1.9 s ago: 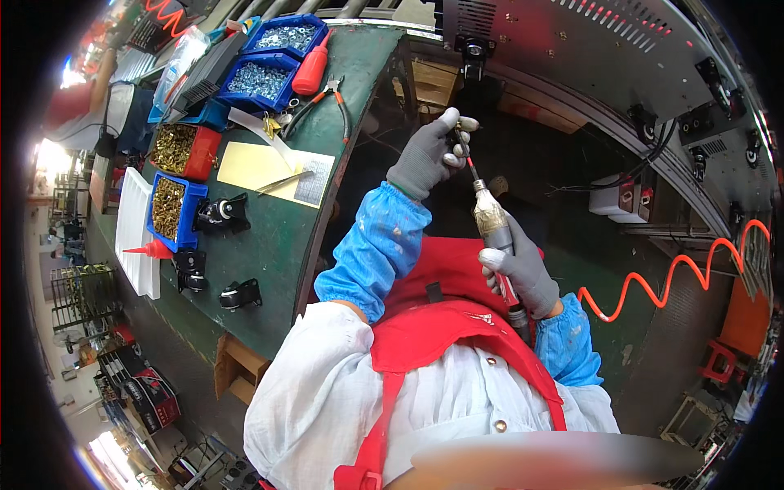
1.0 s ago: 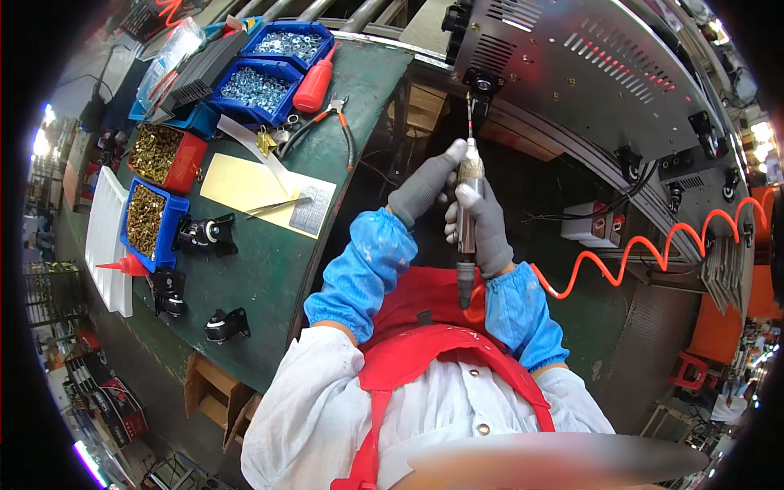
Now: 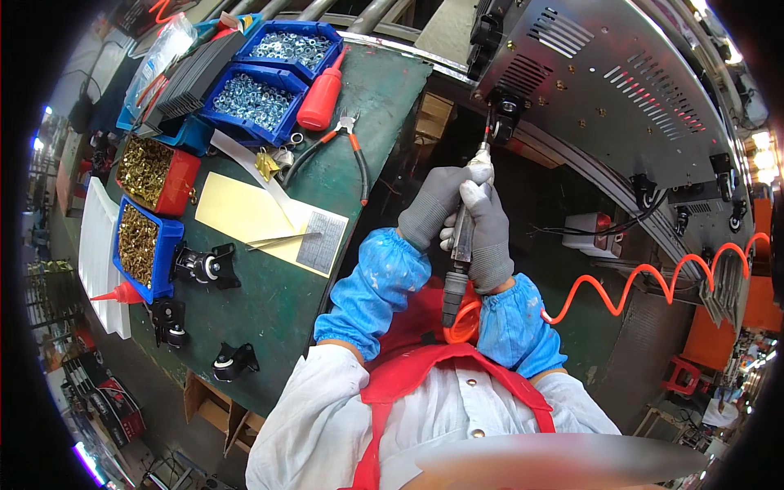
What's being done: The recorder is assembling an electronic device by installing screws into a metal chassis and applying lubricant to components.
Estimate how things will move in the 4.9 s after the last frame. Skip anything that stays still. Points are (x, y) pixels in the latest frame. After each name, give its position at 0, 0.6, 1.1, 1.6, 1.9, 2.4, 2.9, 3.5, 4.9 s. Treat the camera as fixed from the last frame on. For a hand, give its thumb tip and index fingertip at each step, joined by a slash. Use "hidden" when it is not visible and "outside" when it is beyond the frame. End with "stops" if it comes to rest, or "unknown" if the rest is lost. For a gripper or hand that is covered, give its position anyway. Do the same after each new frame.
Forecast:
pneumatic screwdriver: (470, 202) (466, 201) (505, 290) (509, 320) (509, 321) (506, 318) (500, 312) (505, 302) (559, 242)
black swivel caster wheel: (190, 265) (190, 265) (190, 265) (190, 265) (190, 265) (190, 265) (192, 252) (208, 276) (548, 68)
small brass screw: hidden hidden hidden (472, 212) (468, 214) (448, 210) (443, 217) (457, 209) (594, 98)
left hand: (481, 165)/(477, 192) (476, 164)/(472, 197) (448, 186)/(456, 194) (473, 189)/(477, 197) (477, 197)/(481, 203) (442, 208)/(431, 197) (193, 258)/(190, 224) (208, 277)/(195, 257) (557, 71)/(533, 89)
right hand: (471, 185)/(463, 185) (462, 181)/(461, 180) (498, 322)/(498, 273) (503, 353)/(503, 296) (514, 352)/(498, 301) (527, 343)/(494, 310) (519, 334)/(490, 306) (521, 320)/(495, 296) (564, 257)/(542, 213)

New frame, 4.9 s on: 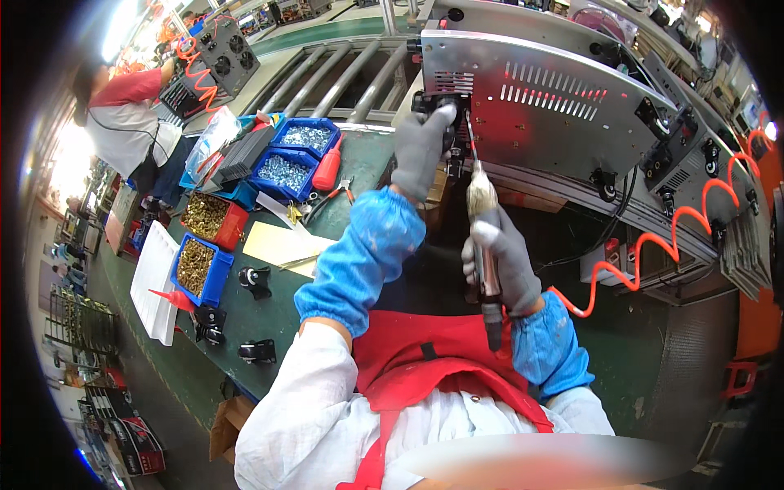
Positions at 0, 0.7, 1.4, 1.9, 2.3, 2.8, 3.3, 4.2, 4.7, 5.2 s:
pneumatic screwdriver: (484, 223) (480, 172) (483, 166) (485, 161) (474, 210) (472, 282) (465, 295) (470, 289) (485, 267) (498, 269)
black swivel caster wheel: (441, 110) (459, 62) stops
small brass screw: (467, 114) (473, 68) hidden hidden hidden hidden hidden hidden hidden hidden
left hand: (451, 109)/(445, 129) (464, 58)/(456, 76) (463, 59)/(455, 78) (469, 59)/(463, 75) (397, 100)/(389, 100) (245, 196)/(240, 196) (241, 198)/(234, 201) (269, 143)/(276, 142) (430, 154)/(446, 148) (427, 157)/(448, 148)
right hand: (479, 226)/(472, 210) (484, 145)/(468, 160) unknown

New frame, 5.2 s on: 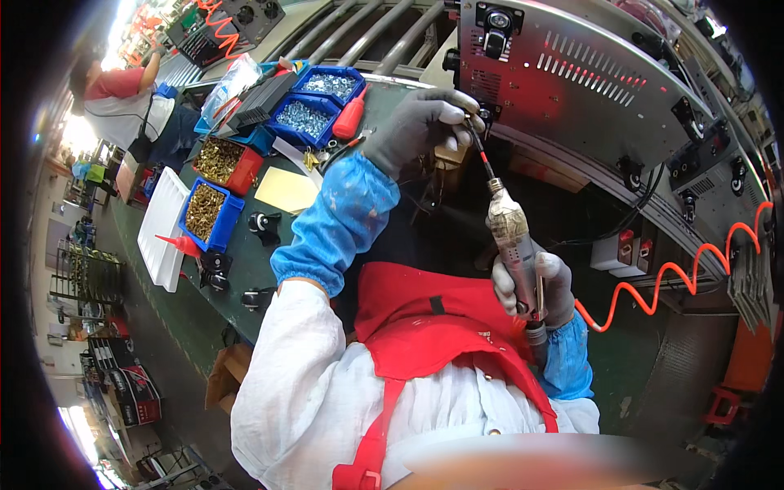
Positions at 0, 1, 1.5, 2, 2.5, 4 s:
pneumatic screwdriver: (513, 239) (484, 124) (480, 109) (455, 222) (486, 265) (482, 277)
small brass screw: (467, 118) (467, 8) hidden hidden hidden hidden
left hand: (453, 115)/(476, 110) (477, 78)/(491, 92) (479, 46)/(486, 65) (333, 195)/(322, 162) (280, 254)/(242, 234) (223, 264)/(201, 253)
right hand: (537, 263)/(495, 242) (483, 78)/(462, 93) (485, 47)/(461, 68) (453, 248)/(451, 204) (479, 277)/(481, 254) (476, 291)/(477, 270)

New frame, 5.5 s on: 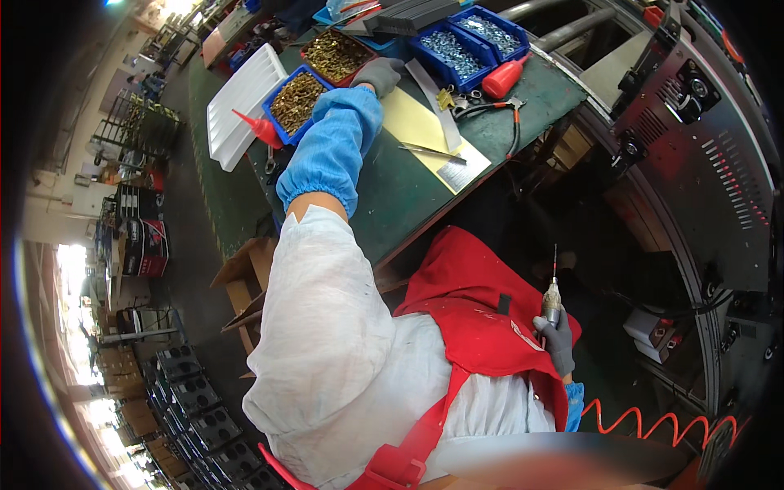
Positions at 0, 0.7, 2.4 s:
gray vented metal chassis: (710, 184) (710, 184) (734, 173)
left hand: (398, 76)/(401, 66) (389, 83)/(390, 79) (754, 196)/(752, 165)

